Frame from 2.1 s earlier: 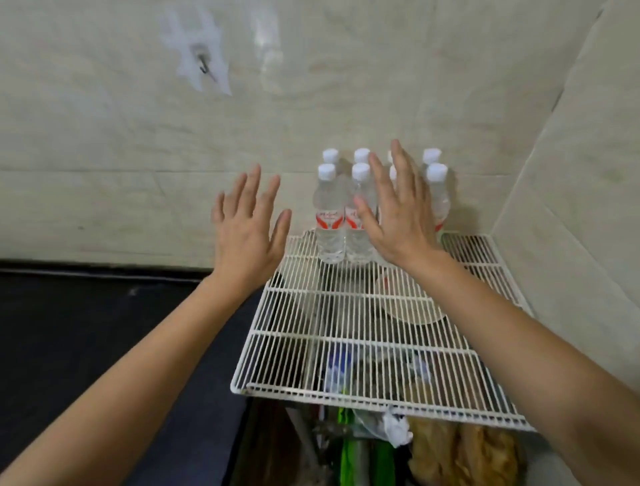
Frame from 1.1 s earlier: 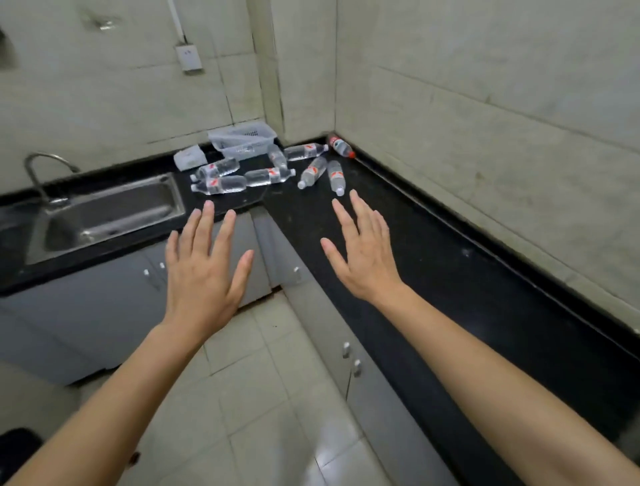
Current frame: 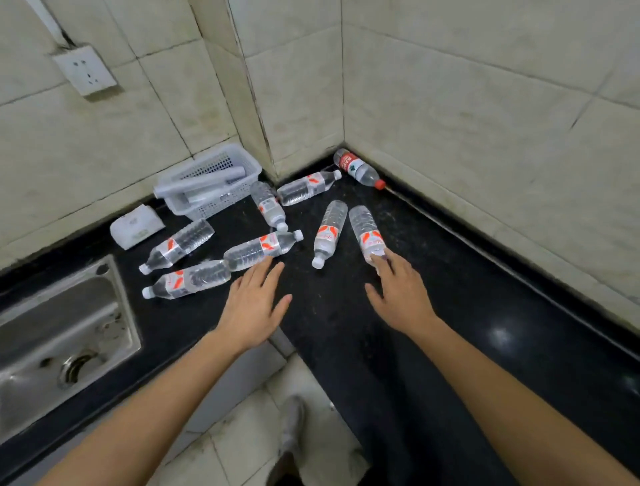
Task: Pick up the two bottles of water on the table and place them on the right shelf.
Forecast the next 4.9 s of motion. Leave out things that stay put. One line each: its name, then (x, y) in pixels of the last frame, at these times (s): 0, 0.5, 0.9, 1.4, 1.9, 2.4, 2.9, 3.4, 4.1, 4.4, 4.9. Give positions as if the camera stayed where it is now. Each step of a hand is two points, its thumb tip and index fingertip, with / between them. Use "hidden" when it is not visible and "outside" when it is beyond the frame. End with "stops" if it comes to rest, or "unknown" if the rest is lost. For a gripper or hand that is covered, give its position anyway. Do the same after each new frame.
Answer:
white-capped water bottle: (329, 231) (329, 231) (329, 230) (321, 227) (318, 239) (334, 241) outside hidden hidden hidden hidden
white-capped water bottle: (366, 233) (366, 233) (362, 236) (382, 246) (388, 268) (372, 307) outside hidden hidden hidden hidden
left hand: (290, 294)/(277, 265) (317, 250)/(316, 260) (326, 247)/(320, 256) (324, 203)/(320, 202) (324, 227)/(322, 210) (349, 239)/(343, 234) outside/(487, 470) unknown
right hand: (368, 287)/(376, 258) (376, 256)/(389, 266) (368, 259)/(371, 265) (379, 221)/(384, 218) (378, 255)/(405, 244) (382, 308)/(388, 304) outside unknown

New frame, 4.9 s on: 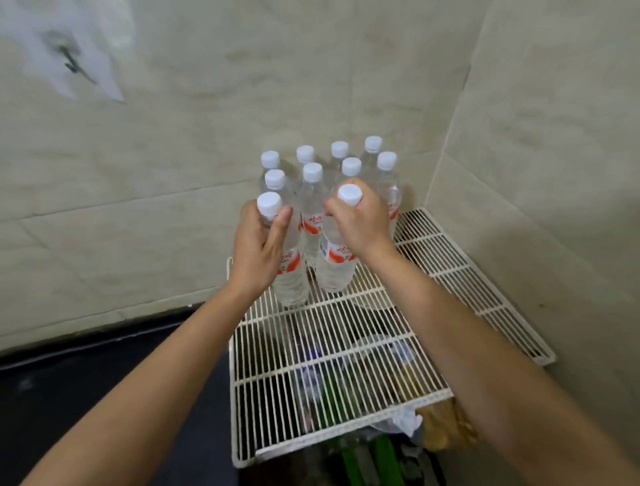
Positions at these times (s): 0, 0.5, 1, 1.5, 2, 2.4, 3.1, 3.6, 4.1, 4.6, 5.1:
white-capped water bottle: (339, 246) (328, 239) stops
left hand: (285, 207)/(281, 208) (307, 290)/(268, 252) (296, 290)/(283, 275) (292, 292)/(262, 254) (285, 297)/(260, 267) outside unknown
right hand: (329, 204)/(338, 211) (320, 265)/(351, 220) (328, 283)/(336, 261) (322, 288)/(346, 276) (326, 278)/(343, 265) (135, 377)/(165, 316) unknown

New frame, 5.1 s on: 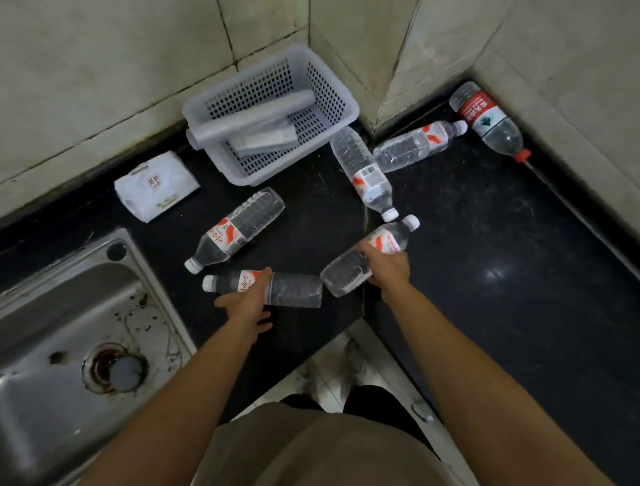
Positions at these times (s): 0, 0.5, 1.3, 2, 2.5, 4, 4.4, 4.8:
white-capped water bottle: (265, 288) (295, 288) (342, 269) outside hidden hidden hidden hidden
white-capped water bottle: (368, 257) (421, 287) (462, 287) hidden hidden hidden hidden hidden
left hand: (272, 269)/(233, 295) (312, 272)/(271, 266) (370, 282)/(343, 219) outside unknown
right hand: (358, 243)/(383, 251) (424, 258)/(441, 262) (442, 279)/(486, 255) unknown

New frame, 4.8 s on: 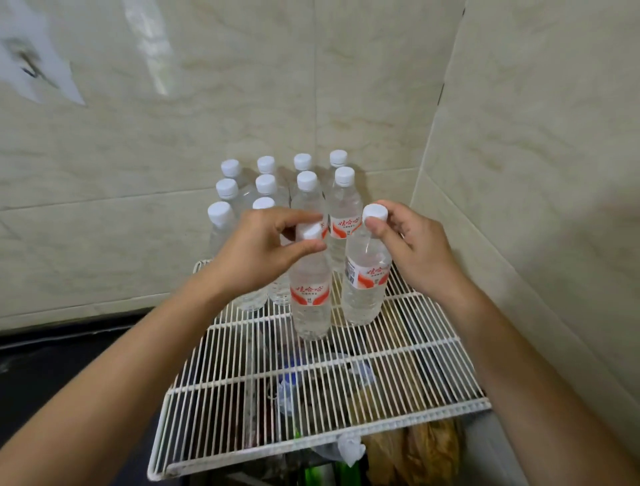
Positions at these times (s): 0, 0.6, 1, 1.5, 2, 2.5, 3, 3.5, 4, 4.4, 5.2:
white-capped water bottle: (310, 284) (311, 251) (317, 248) stops
white-capped water bottle: (367, 268) (349, 246) (354, 245) stops
left hand: (323, 245)/(319, 215) (319, 210)/(310, 189) (292, 181)/(277, 157) (137, 369)/(82, 325) unknown
right hand: (371, 217)/(367, 210) (343, 199)/(348, 196) (369, 176)/(386, 150) (235, 283)/(247, 228) outside unknown

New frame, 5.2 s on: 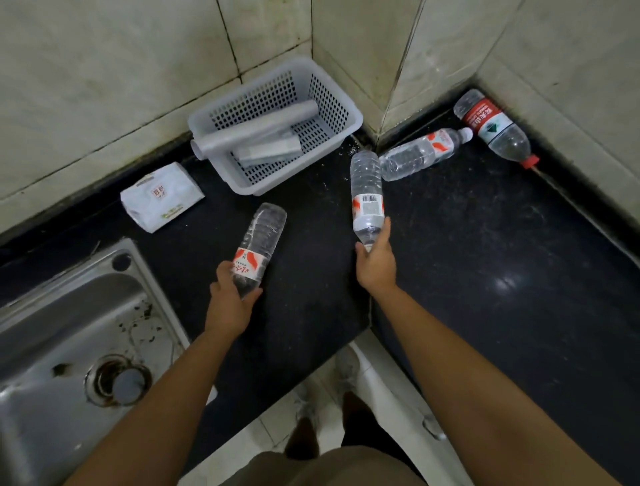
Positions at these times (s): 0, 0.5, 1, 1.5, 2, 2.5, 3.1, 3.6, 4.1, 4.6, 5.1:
white-capped water bottle: (256, 251) (272, 244) (304, 223) (354, 229) (478, 328) outside hidden hidden hidden hidden hidden
white-capped water bottle: (367, 198) (395, 238) (407, 261) (428, 257) (594, 433) outside hidden hidden hidden hidden hidden
left hand: (260, 293)/(232, 266) (265, 255)/(251, 235) (316, 219)/(301, 190) (382, 223)/(360, 209) (544, 281)/(494, 279) unknown
right hand: (359, 244)/(389, 219) (429, 217)/(427, 214) (393, 247)/(413, 230) (423, 228)/(439, 227) outside/(625, 370) unknown

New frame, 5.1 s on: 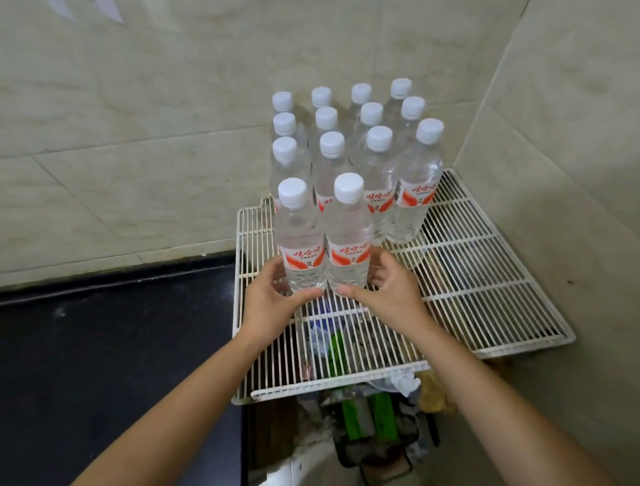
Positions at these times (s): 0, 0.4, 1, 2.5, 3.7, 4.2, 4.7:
white-capped water bottle: (301, 241) (297, 229) (289, 240) hidden hidden hidden hidden
white-capped water bottle: (349, 238) (343, 220) (333, 234) hidden hidden hidden hidden
left hand: (319, 294)/(298, 261) (316, 276)/(291, 251) (35, 328)/outside unknown
right hand: (337, 291)/(357, 250) (327, 271)/(356, 241) (145, 313)/(148, 242) outside outside outside outside

